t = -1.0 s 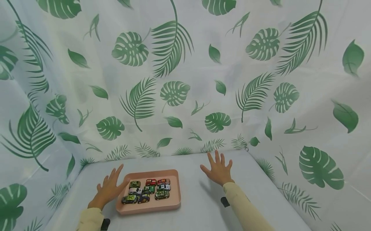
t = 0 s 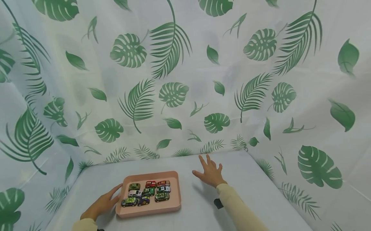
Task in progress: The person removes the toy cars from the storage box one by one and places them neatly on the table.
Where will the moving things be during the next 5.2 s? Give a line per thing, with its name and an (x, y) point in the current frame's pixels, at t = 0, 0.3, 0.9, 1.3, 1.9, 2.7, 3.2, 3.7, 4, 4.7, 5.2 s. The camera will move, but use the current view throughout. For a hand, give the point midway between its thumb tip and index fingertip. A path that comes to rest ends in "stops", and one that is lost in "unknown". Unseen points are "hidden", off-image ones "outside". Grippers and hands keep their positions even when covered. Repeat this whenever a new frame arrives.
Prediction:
olive green toy car: (134, 187) (134, 187) (134, 187) (134, 187) (134, 187) (132, 187) (132, 187) (132, 185) (137, 182) (159, 169) (172, 165)
right hand: (202, 163) (197, 164) (176, 168) (162, 171) (143, 177) (135, 185) (137, 182) (138, 182) (142, 177) (161, 167) (177, 160)

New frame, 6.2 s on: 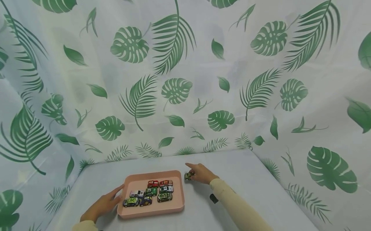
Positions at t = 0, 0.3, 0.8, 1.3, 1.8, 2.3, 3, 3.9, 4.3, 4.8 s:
right hand: (194, 171) (194, 174) (193, 176) (193, 167) (192, 164) (184, 164) (171, 166) (147, 174) (138, 182) (137, 188)

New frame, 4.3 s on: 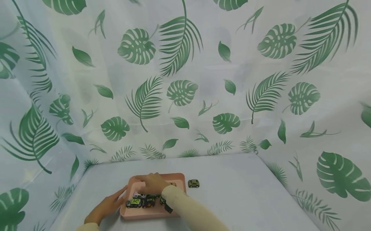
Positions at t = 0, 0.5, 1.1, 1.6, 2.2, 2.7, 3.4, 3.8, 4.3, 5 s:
white toy car: (139, 195) (139, 195) (138, 195) (137, 194) (137, 195) (139, 192) (145, 188) (151, 186) (160, 183) (180, 181)
right hand: (142, 183) (140, 190) (141, 191) (142, 190) (141, 191) (143, 187) (148, 183) (154, 181) (165, 179) (184, 176)

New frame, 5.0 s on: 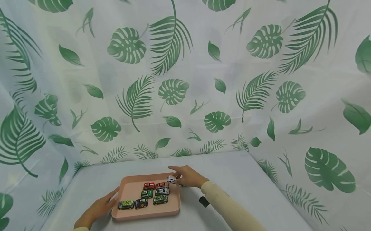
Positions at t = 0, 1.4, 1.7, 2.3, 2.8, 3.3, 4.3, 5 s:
white toy car: (173, 180) (187, 188) (187, 190) stops
right hand: (177, 175) (190, 183) (190, 184) (191, 185) (190, 182) (189, 177) (176, 174) (160, 175)

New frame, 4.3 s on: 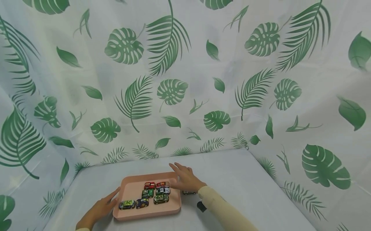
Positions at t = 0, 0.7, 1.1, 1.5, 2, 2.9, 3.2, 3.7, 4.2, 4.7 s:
lime green toy race car: (127, 204) (127, 204) (127, 204) (127, 204) (127, 204) (125, 204) (125, 204) (124, 204) (124, 199) (130, 193)
right hand: (176, 173) (160, 174) (148, 177) (138, 184) (130, 192) (128, 196) (128, 195) (128, 194) (131, 186) (134, 182)

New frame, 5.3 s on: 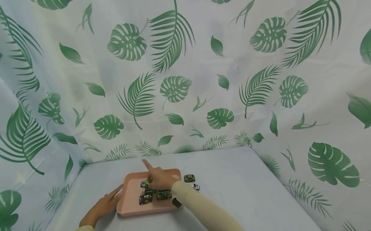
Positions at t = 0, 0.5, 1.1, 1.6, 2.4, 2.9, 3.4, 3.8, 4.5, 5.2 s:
lime green toy race car: (147, 184) (159, 179) (176, 178) (189, 180) (193, 194) (194, 197) (194, 197) (194, 197) (194, 197) hidden
right hand: (152, 172) (165, 168) (181, 167) (194, 170) (197, 184) (197, 187) (195, 185) (193, 175) (178, 169) (163, 168)

